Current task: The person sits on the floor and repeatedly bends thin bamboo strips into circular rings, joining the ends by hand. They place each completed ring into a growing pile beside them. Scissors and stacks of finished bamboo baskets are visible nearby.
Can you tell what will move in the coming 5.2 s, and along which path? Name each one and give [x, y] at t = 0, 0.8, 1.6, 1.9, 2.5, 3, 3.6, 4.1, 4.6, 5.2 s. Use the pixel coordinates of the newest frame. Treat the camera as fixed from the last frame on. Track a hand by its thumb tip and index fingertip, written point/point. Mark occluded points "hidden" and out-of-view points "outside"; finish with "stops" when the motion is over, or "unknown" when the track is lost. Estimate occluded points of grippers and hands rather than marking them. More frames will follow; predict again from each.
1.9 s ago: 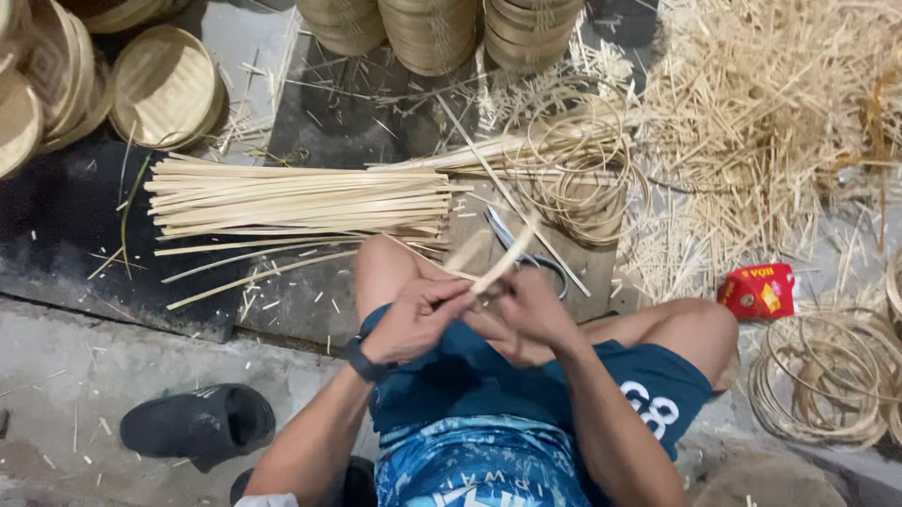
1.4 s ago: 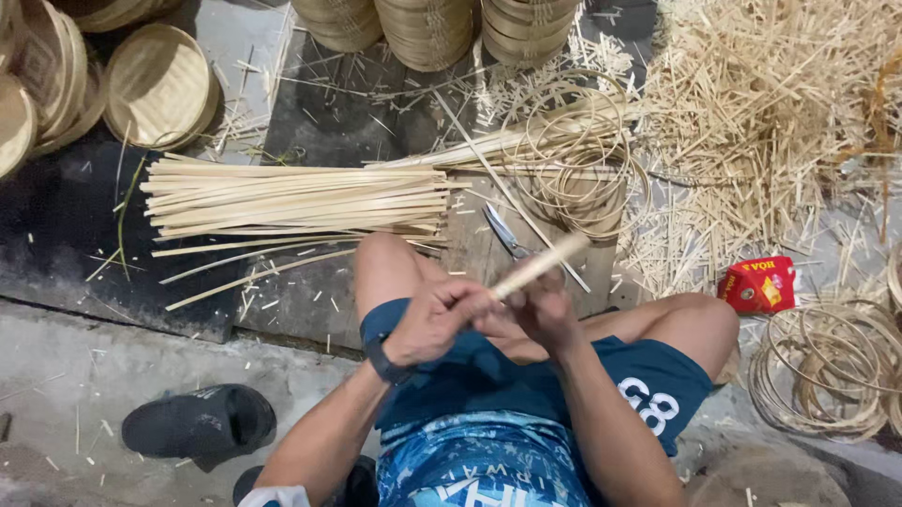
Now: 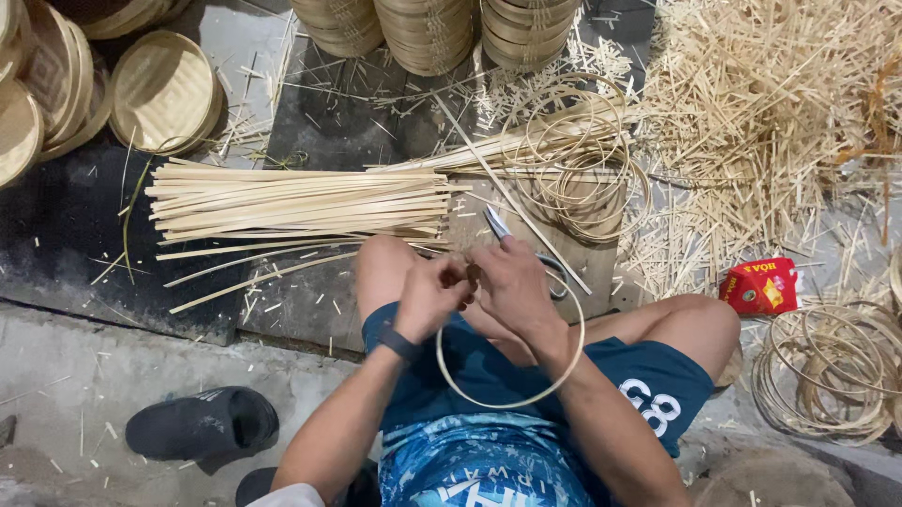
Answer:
thin bamboo ring: [509, 335] [421, 309] [466, 333] [455, 334] [518, 346] [479, 275] [458, 324] [432, 308] [478, 331] [482, 307]
left hand: [471, 282]/[469, 279] [473, 270]/[481, 270] [475, 261]/[484, 272] [472, 256]/[487, 268] [486, 275]/[477, 280] [451, 288]/[448, 274] [418, 269]/[423, 258] [462, 280]/[475, 280] [480, 274]/[483, 283] [476, 282]/[483, 268]
right hand: [480, 273]/[480, 262] [509, 279]/[495, 271] [497, 277]/[498, 275] [498, 282]/[498, 279] [510, 279]/[508, 267] [470, 280]/[462, 294] [544, 253]/[539, 250] [481, 273]/[483, 274] [501, 260]/[498, 264] [502, 279]/[496, 280]

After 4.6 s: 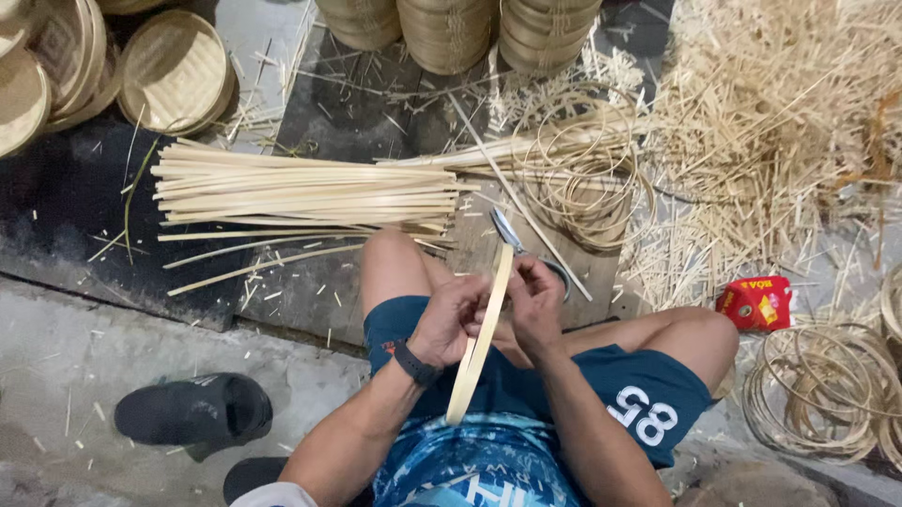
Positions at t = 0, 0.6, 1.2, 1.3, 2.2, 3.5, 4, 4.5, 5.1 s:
thin bamboo ring: [481, 335] [486, 312] [481, 309] [481, 300] [499, 289] hidden hidden hidden hidden
flexible bamboo strip: hidden hidden hidden hidden hidden [307, 238] [369, 251] [410, 269] [425, 333]
left hand: [486, 279]/[488, 288] [483, 286]/[491, 272] [485, 289]/[488, 272] [483, 284]/[485, 264] [488, 289]/[487, 276] [332, 205]/[338, 211] [365, 244]/[377, 246] [276, 242]/[292, 242] [342, 269]/[333, 284]
right hand: [507, 267]/[503, 270] [506, 285]/[500, 285] [534, 268]/[530, 256] [537, 270]/[538, 252] [600, 269]/[575, 261] [591, 297]/[573, 293] [502, 270]/[493, 265] [607, 259]/[588, 254] [539, 261]/[541, 282]

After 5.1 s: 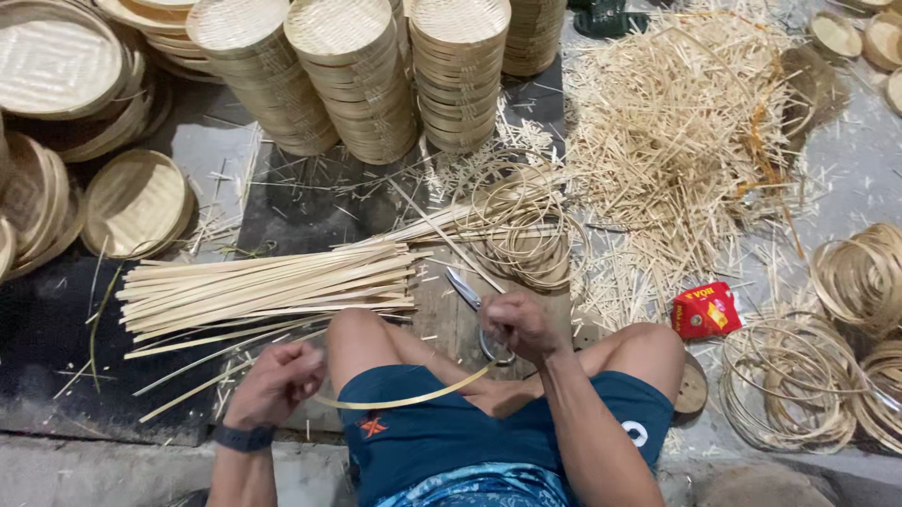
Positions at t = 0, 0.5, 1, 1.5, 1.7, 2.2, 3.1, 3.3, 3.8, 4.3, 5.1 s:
flexible bamboo strip: [402, 401] [396, 394] [390, 387] [400, 381] [396, 386] [417, 299] [433, 304] [441, 306] [422, 314] [490, 326] [334, 366]
left hand: [312, 355]/[305, 372] [339, 342]/[332, 357] [392, 347]/[399, 351] [407, 354]/[412, 357] [408, 363]/[404, 373] [401, 333]/[411, 333] [420, 343]/[425, 339] [421, 344]/[429, 351] [433, 347]/[436, 342] [448, 356]/[459, 364] [324, 417]/[329, 410]
right hand: [494, 310]/[501, 329] [444, 313]/[445, 305] [421, 361]/[394, 351] [414, 361]/[411, 345] [411, 368]/[406, 357] [443, 324]/[436, 322] [438, 342]/[441, 341] [450, 336]/[450, 335] [463, 323]/[464, 302] [477, 343]/[471, 346] [506, 294]/[492, 212]

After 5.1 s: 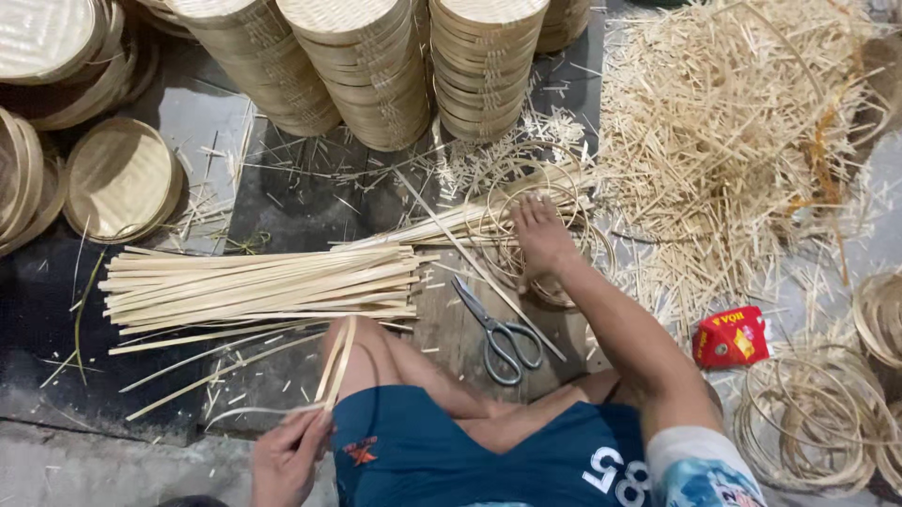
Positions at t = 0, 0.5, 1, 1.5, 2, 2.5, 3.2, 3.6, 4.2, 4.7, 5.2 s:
flexible bamboo strip: [335, 366] [327, 348] [323, 354] [375, 327] [464, 309] [551, 352] [525, 293] [564, 348] [517, 384] [460, 374] [453, 383]
bunch of bamboo rings: [547, 242] [563, 246] [660, 261] [654, 129] outside stops
left hand: [324, 422]/[330, 413] [315, 404]/[317, 394] [329, 389]/[328, 381] [377, 364]/[376, 356] [474, 345]/[478, 339] [497, 377]/[503, 384] [483, 332]/[486, 311] [498, 342]/[497, 324] [488, 323]/[493, 318] [503, 335]/[507, 331] [503, 322]/[514, 337]
right hand: [523, 296]/[515, 204] [546, 295]/[546, 281] [627, 280]/[640, 280] outside [486, 337]/[485, 327] [521, 350]/[510, 355] [502, 349]/[497, 345] [499, 321]/[495, 319] [524, 343]/[522, 331] [522, 341]/[518, 334] [516, 334]/[521, 331]

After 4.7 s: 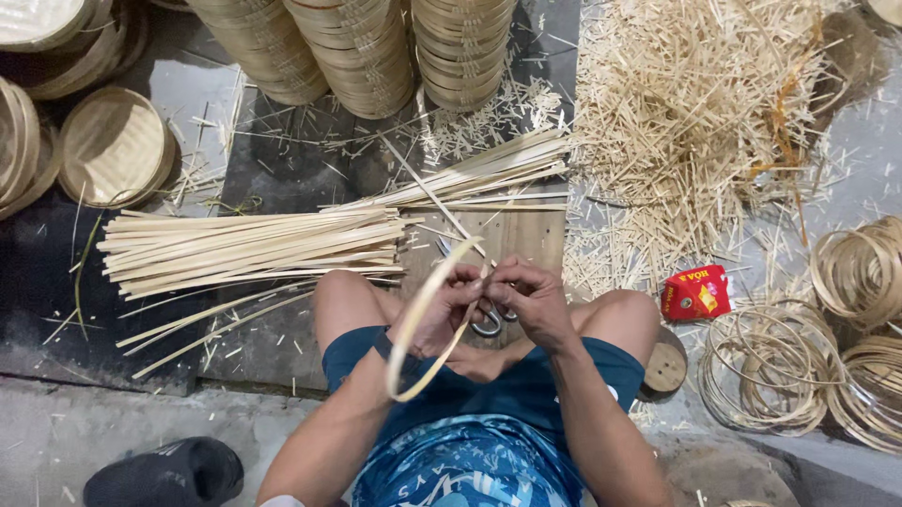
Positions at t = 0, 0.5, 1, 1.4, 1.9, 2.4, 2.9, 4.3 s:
flexible bamboo strip: [434, 318] [426, 324] [443, 338] [435, 340] [444, 333] [480, 293] [526, 348] [492, 378]
left hand: [476, 281]/[480, 278] [474, 266]/[484, 281] [474, 266]/[481, 278] [481, 273]/[485, 279] [478, 267]/[483, 275] [448, 266]/[443, 267] [495, 335]/[498, 329] [469, 285]/[467, 329]
right hand: [493, 287]/[490, 280] [486, 276]/[491, 274] [489, 283]/[489, 279] [489, 287]/[489, 283] [490, 285]/[491, 286] [559, 263]/[542, 273] [505, 333]/[506, 355] [478, 342]/[475, 329]

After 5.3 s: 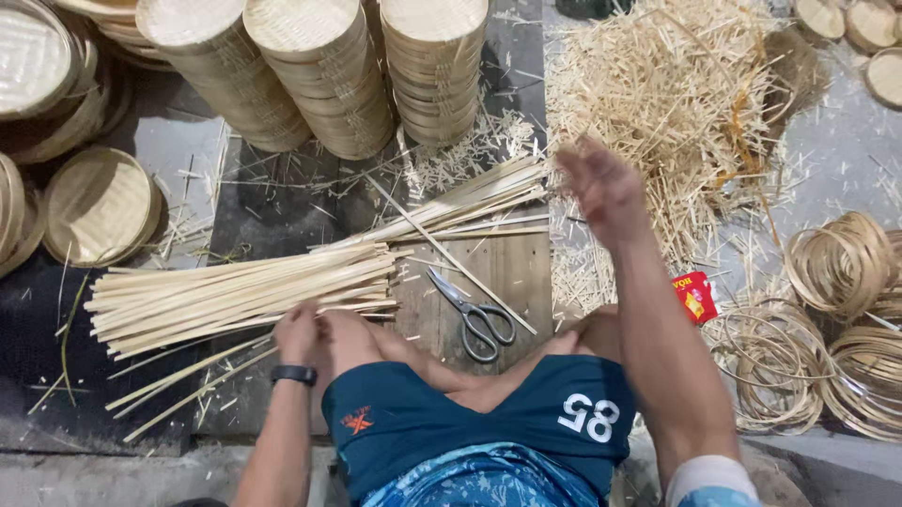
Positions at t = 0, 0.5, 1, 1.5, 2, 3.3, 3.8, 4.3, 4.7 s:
flexible bamboo strip: hidden [274, 324] [229, 313] [386, 346] [415, 419] [441, 342] [448, 340] [448, 351] [465, 356]
left hand: [316, 302]/[322, 305] [291, 293]/[297, 294] [317, 317]/[316, 313] [217, 350]/[221, 328] [383, 336]/[389, 346] [456, 336]/[456, 326] [457, 338]/[458, 329] [460, 351]/[461, 346] [405, 411]/[404, 409]
right hand: [593, 167]/[569, 167] [507, 313]/[498, 313] [462, 312]/[449, 317] [552, 308]/[563, 298] [473, 340]/[462, 317] [472, 323]/[468, 320] [468, 329]/[468, 330] [471, 334]/[466, 329] [615, 237]/[608, 241]

